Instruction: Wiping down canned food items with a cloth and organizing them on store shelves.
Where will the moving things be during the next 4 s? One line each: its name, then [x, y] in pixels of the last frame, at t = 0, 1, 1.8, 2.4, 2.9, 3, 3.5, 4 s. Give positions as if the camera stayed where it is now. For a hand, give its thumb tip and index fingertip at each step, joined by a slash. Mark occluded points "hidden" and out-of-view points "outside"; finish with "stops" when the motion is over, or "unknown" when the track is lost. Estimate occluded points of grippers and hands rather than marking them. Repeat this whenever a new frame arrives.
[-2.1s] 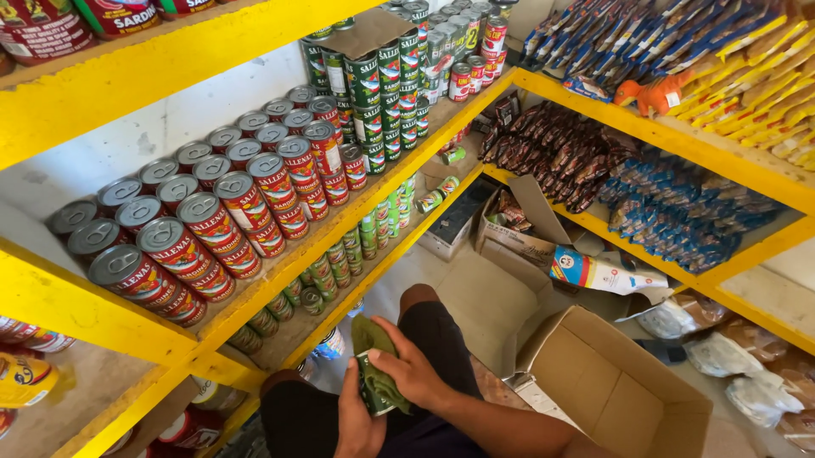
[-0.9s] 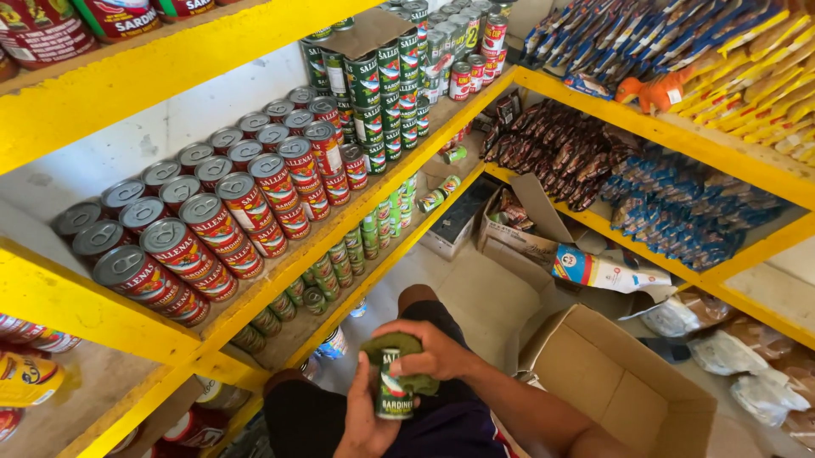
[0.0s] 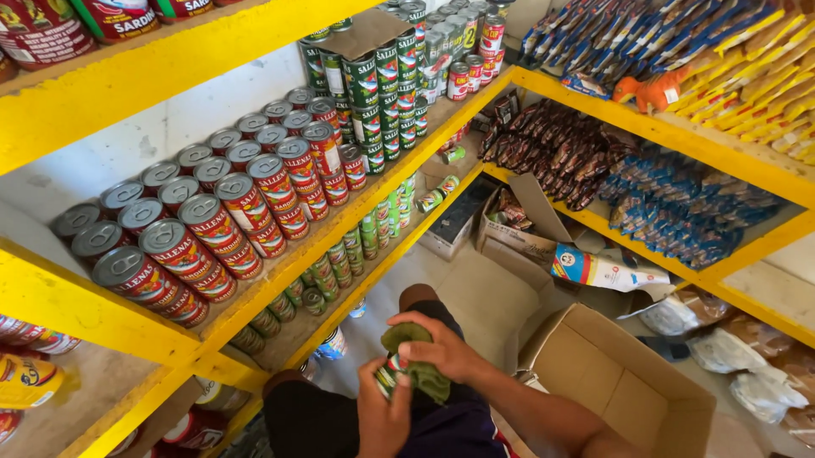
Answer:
olive green cloth: [418, 359] [416, 341] [398, 330] [402, 299] [402, 335] [396, 311] [393, 340] [420, 353]
green sardine can: [390, 375] [413, 373] [394, 366] [408, 352] [383, 345] [393, 349] [375, 353] [383, 314]
left hand: [404, 381]/[384, 362] [404, 386]/[415, 368] [390, 379]/[393, 353] [395, 363]/[410, 341] [371, 344]/[387, 332] [373, 343]/[398, 326] [355, 339]/[383, 328] [381, 318]/[360, 289]
right hand: [404, 352]/[388, 325] [418, 352]/[392, 319] [397, 330]/[396, 290] [417, 293]/[402, 265] [401, 338]/[400, 287] [408, 309]/[394, 277] [391, 342]/[389, 295] [421, 309]/[399, 320]

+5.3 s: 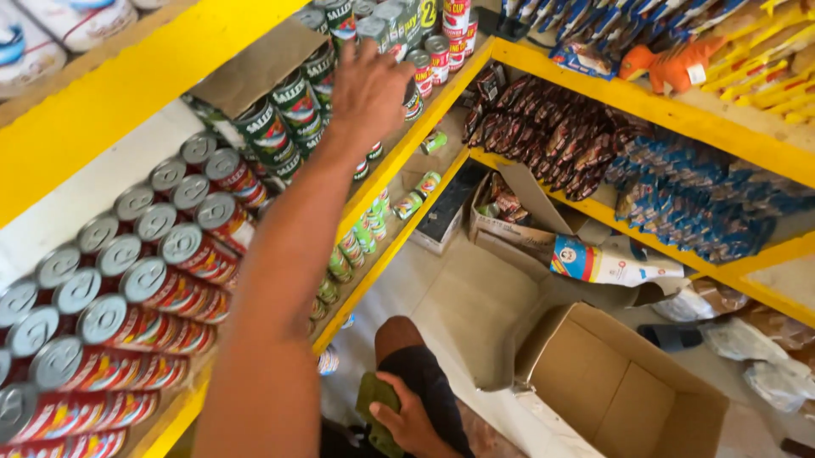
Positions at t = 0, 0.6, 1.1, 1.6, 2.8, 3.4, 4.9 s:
olive green cloth: [378, 407] [378, 395] [383, 398] [386, 401] [383, 409] [407, 399] [382, 416]
left hand: [387, 93]/[397, 71] [383, 108]/[371, 106] [393, 103]/[380, 108] [421, 114]/[415, 106] unknown
right hand: [374, 409]/[375, 377] [380, 406]/[381, 379] [386, 400]/[383, 376] [391, 397]/[387, 372] [374, 392]/[373, 373] [400, 381]/[402, 362] [371, 404]/[372, 380]

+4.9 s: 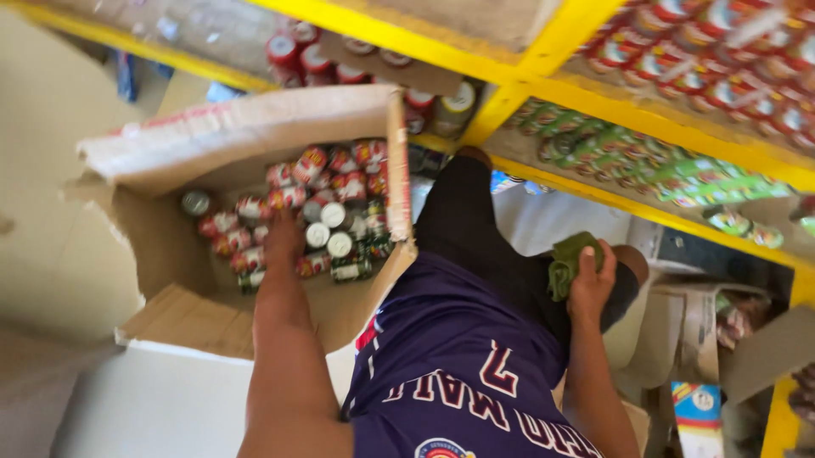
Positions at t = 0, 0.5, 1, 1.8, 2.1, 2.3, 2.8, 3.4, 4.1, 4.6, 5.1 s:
olive green cloth: [572, 262] [576, 253] [604, 236] [587, 233] [580, 235] [584, 266] [584, 268] [558, 277] [600, 250] [559, 239] [565, 259]
red sardine can: hidden hidden hidden [525, 244] [521, 225] [510, 259] [543, 235] [528, 239] [494, 228] [500, 263] [506, 257]
left hand: [299, 221]/[290, 206] [293, 288]/[293, 267] unknown
right hand: [588, 248]/[601, 241] [601, 236]/[604, 227] [623, 243]/[639, 225] [608, 242]/[604, 210] [567, 246]/[605, 215] [581, 248]/[579, 214] [584, 255]/[608, 236] [593, 266]/[590, 250] [640, 248]/[641, 231] [560, 228]/[581, 199] [568, 255]/[590, 229]

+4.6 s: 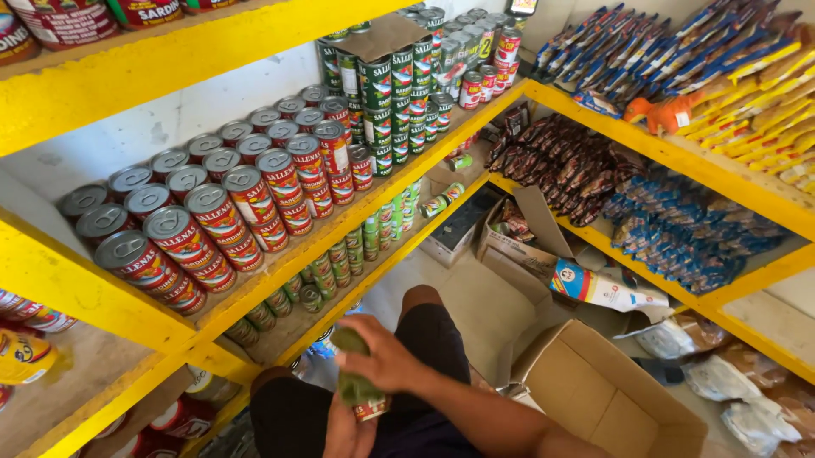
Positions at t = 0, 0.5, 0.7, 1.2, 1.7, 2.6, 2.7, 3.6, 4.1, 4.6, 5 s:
olive green cloth: [354, 366] [369, 374] [389, 396] [389, 403] [398, 388] [402, 391] [400, 387] [407, 384] [411, 351] [391, 394] [394, 392]
red sardine can: [369, 401] [364, 396] [370, 416] [368, 405] [366, 397] [378, 399] [372, 388] [368, 377] [375, 399] stops
left hand: [350, 383]/[364, 371] [347, 377]/[368, 367] [355, 387]/[382, 385] [351, 387]/[380, 388] [374, 402]/[358, 385] [355, 385]/[384, 397] [364, 393]/[369, 386] [367, 400]/[337, 365] [360, 396]/[378, 372] [355, 395]/[368, 386] [356, 386]/[374, 385]
right hand: [342, 365]/[338, 329] [364, 374]/[360, 338] [374, 390]/[354, 367] [379, 417]/[369, 370] [387, 368]/[374, 356] [393, 395]/[382, 359] [393, 379]/[382, 350] [397, 361]/[382, 344] [408, 346]/[392, 314] [382, 410]/[368, 370] [380, 399]/[372, 364]

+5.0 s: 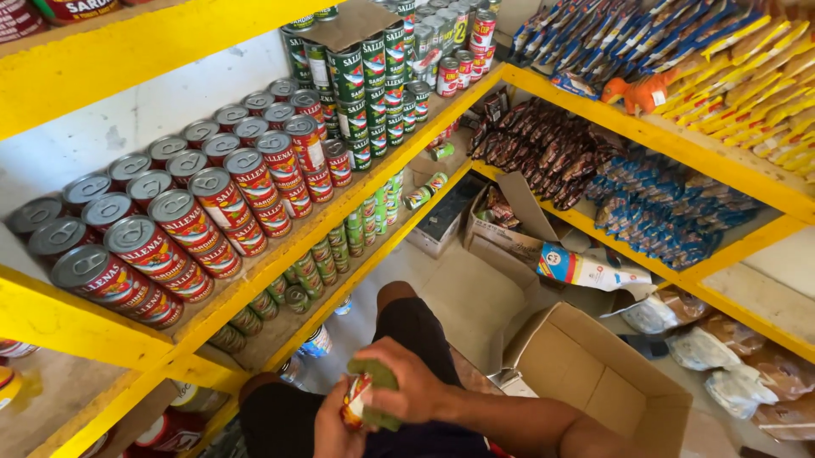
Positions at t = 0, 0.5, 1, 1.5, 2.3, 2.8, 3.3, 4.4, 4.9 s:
olive green cloth: [379, 388] [390, 374] [398, 354] [384, 373] [351, 405] [354, 374] [356, 378] [346, 372] [337, 381]
red sardine can: [358, 399] [362, 387] [370, 372] [362, 390] [324, 362] [337, 372] [338, 378] [337, 388] [338, 412]
left hand: [342, 383]/[360, 381] [336, 386]/[353, 369] [368, 390]/[361, 370] [340, 387]/[373, 386] [318, 388]/[337, 375] [339, 386]/[349, 366] [347, 392]/[352, 373] [335, 393]/[348, 374] [322, 391]/[343, 377]
right hand: [365, 397]/[356, 362] [379, 370]/[366, 345] [390, 337]/[376, 318] [373, 385]/[358, 346] [347, 422]/[340, 363] [348, 384]/[348, 321] [352, 369]/[339, 325] [347, 392]/[330, 342] [349, 412]/[324, 386]

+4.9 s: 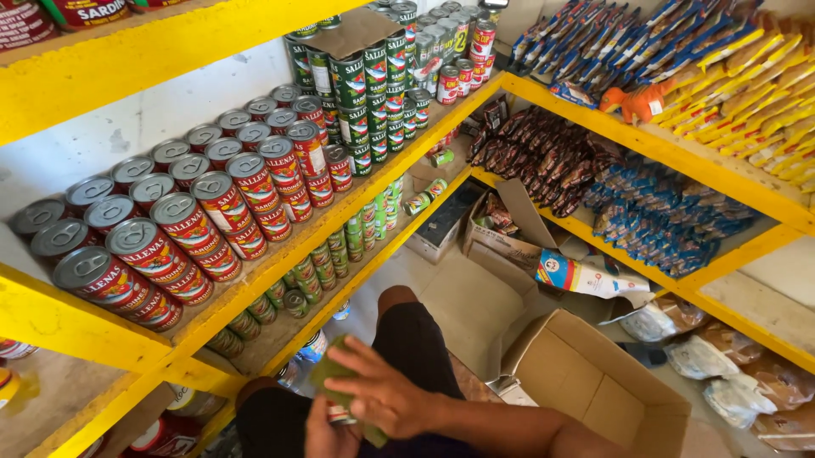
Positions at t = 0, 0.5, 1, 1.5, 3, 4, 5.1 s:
olive green cloth: [341, 379] [367, 384] [377, 359] [361, 377] [369, 375] [360, 384] [392, 374]
red sardine can: [340, 411] [350, 411] [360, 393] [337, 373] [348, 370] [346, 364] [365, 373]
left hand: [324, 390]/[345, 375] [333, 390]/[368, 398] [340, 389]/[364, 375] [348, 398]/[334, 371] [340, 397]/[333, 370] [337, 387]/[336, 365] [344, 396]/[366, 375]
right hand: [353, 410]/[328, 385] [364, 399]/[343, 364] [383, 344]/[357, 334] [370, 393]/[362, 332] [367, 397]/[357, 325] [349, 398]/[350, 327] [383, 381]/[359, 331]

